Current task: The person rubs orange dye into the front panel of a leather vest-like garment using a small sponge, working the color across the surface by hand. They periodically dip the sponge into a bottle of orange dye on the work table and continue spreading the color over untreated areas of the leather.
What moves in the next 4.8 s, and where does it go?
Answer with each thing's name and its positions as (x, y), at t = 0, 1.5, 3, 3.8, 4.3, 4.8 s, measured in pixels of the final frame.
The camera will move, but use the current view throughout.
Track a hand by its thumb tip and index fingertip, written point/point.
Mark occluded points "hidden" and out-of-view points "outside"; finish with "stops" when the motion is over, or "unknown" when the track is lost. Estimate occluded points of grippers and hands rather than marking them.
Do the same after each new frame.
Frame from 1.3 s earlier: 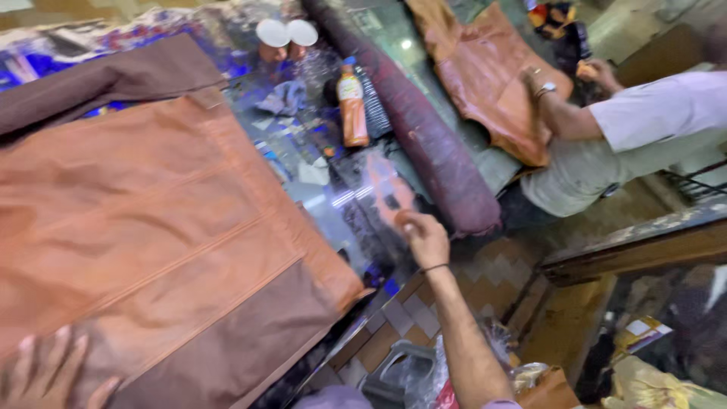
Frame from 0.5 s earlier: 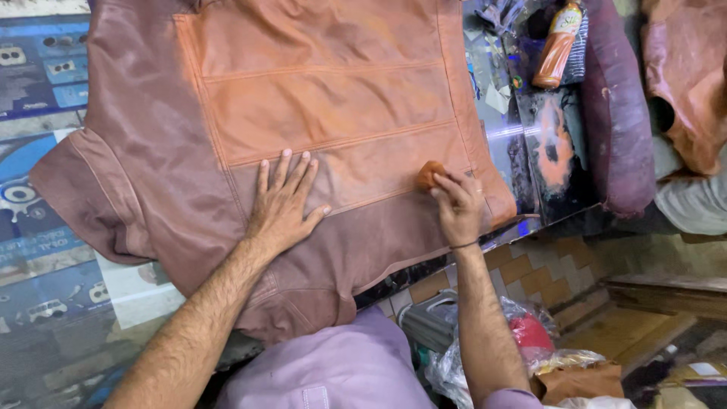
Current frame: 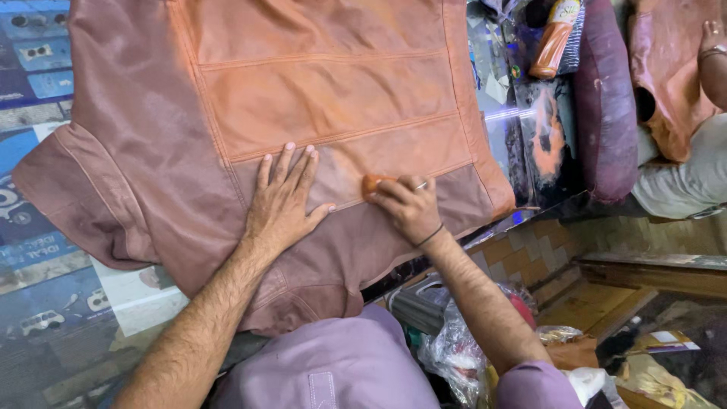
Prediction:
small orange sponge: (376, 185) (388, 130) (398, 125) (421, 207) (406, 216) (410, 193)
plastic bottle of orange dye: (556, 36) (556, 36) (556, 36) (556, 36) (514, 37) (551, 72)
left hand: (331, 210)/(312, 152) (328, 212)/(310, 155) (224, 216)/(203, 162) (423, 98)/(417, 66) (482, 53)/(452, 9) (461, 101)/(449, 53)
right hand: (396, 190)/(386, 185) (389, 146)/(381, 138) (404, 138)/(396, 131) (430, 207)/(434, 193) (410, 218)/(418, 203) (417, 192)/(420, 178)

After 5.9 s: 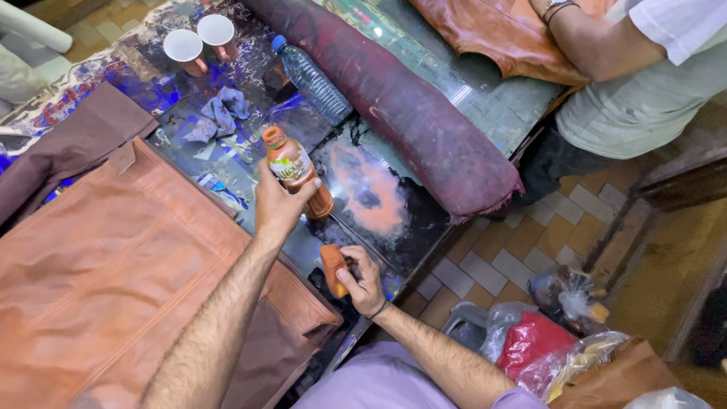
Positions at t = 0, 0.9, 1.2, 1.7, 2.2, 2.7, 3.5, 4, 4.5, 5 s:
small orange sponge: (334, 269) (336, 272) (335, 276) (330, 277) (331, 279) (329, 280) stops
plastic bottle of orange dye: (296, 173) (301, 183) (308, 199) (310, 200) (305, 197) stops
left hand: (320, 177)/(280, 153) (323, 193)/(286, 165) (324, 214)/(297, 176) (324, 210)/(301, 180) (321, 209)/(306, 173) (318, 206)/(306, 169) (315, 206)/(307, 174) stops
right hand: (336, 266)/(338, 248) (337, 272)/(339, 252) (338, 276)/(341, 255) (335, 281)/(338, 260) stops

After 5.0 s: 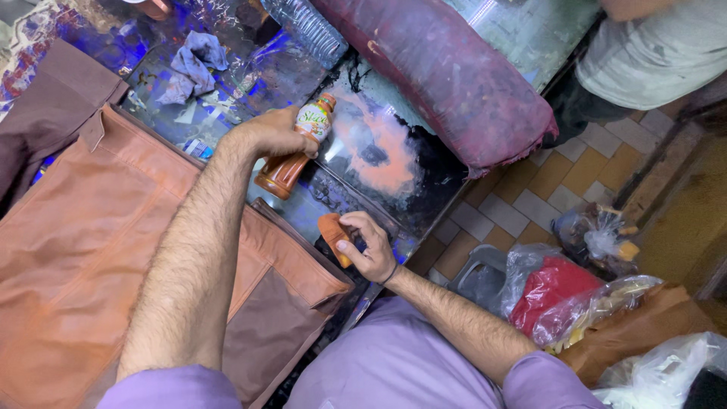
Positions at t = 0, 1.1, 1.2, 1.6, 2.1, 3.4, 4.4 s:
small orange sponge: (334, 239) (332, 239) (332, 239) (331, 240) (331, 240) (357, 106) (390, 228)
plastic bottle of orange dye: (296, 145) (296, 146) (295, 145) (297, 145) (296, 146) (294, 151) (271, 38)
left hand: (314, 156)/(303, 124) (309, 156)/(301, 127) (309, 157)/(301, 128) (308, 156)/(303, 126) (309, 157)/(299, 127) (301, 172)/(311, 120) (304, 23)/(253, 4)
right hand: (340, 242)/(343, 221) (337, 245)/(341, 223) (336, 244)/(341, 223) (335, 245)/(339, 224) (335, 244)/(339, 223) (356, 84)/(341, 80) (402, 222)/(390, 209)

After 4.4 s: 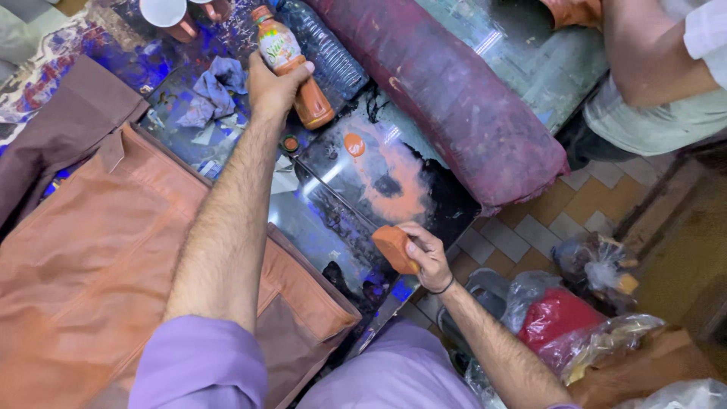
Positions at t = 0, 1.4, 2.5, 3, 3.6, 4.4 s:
small orange sponge: (394, 248) (409, 129) (472, 109) (255, 261) (256, 282) (296, 297)
plastic bottle of orange dye: (292, 68) (275, 102) stops
left hand: (321, 50)/(273, 30) outside (205, 372)/(179, 362) (236, 317)/(190, 278) (265, 334)/(207, 289) (274, 360)/(217, 313)
right hand: (406, 243)/(395, 229) (409, 137)/(405, 123) (467, 113)/(464, 90) (275, 268)/(259, 264) (275, 273)/(261, 274) (318, 292)/(300, 290)

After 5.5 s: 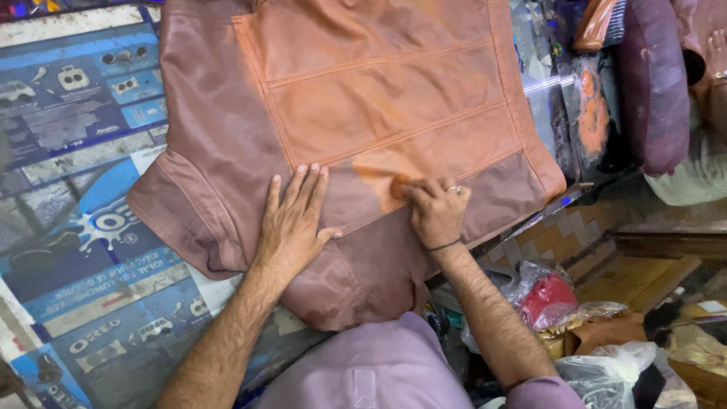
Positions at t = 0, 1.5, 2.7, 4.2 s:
small orange sponge: (402, 187) (395, 199) (341, 187) (338, 167)
left hand: (342, 237)/(320, 168) (339, 239)/(313, 167) (324, 228)/(300, 163) (317, 229)/(287, 162)
right hand: (408, 205)/(395, 198) (390, 217)/(386, 207) (360, 190)/(356, 177) (336, 192)/(328, 178)

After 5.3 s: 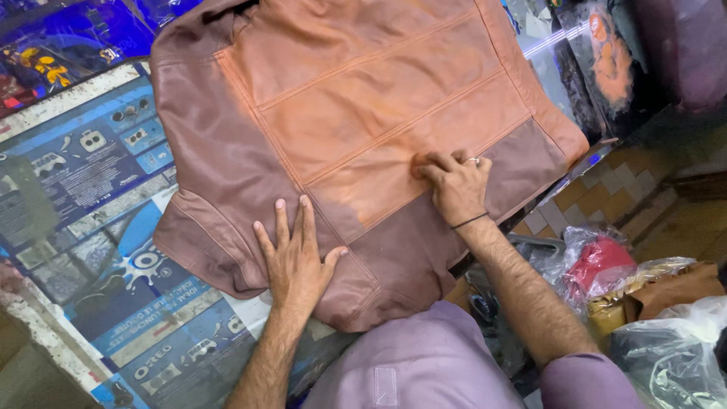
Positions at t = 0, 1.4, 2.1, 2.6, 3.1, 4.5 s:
small orange sponge: (423, 166) (557, 98) (547, 83) (545, 85) (362, 162) (292, 167)
left hand: (344, 253)/(303, 199) (263, 258)/(222, 244) unknown
right hand: (420, 189)/(404, 184) (556, 98)/(559, 83) (544, 82)/(539, 76) (546, 86)/(548, 74) (381, 178)/(373, 166) (309, 172)/(295, 165)

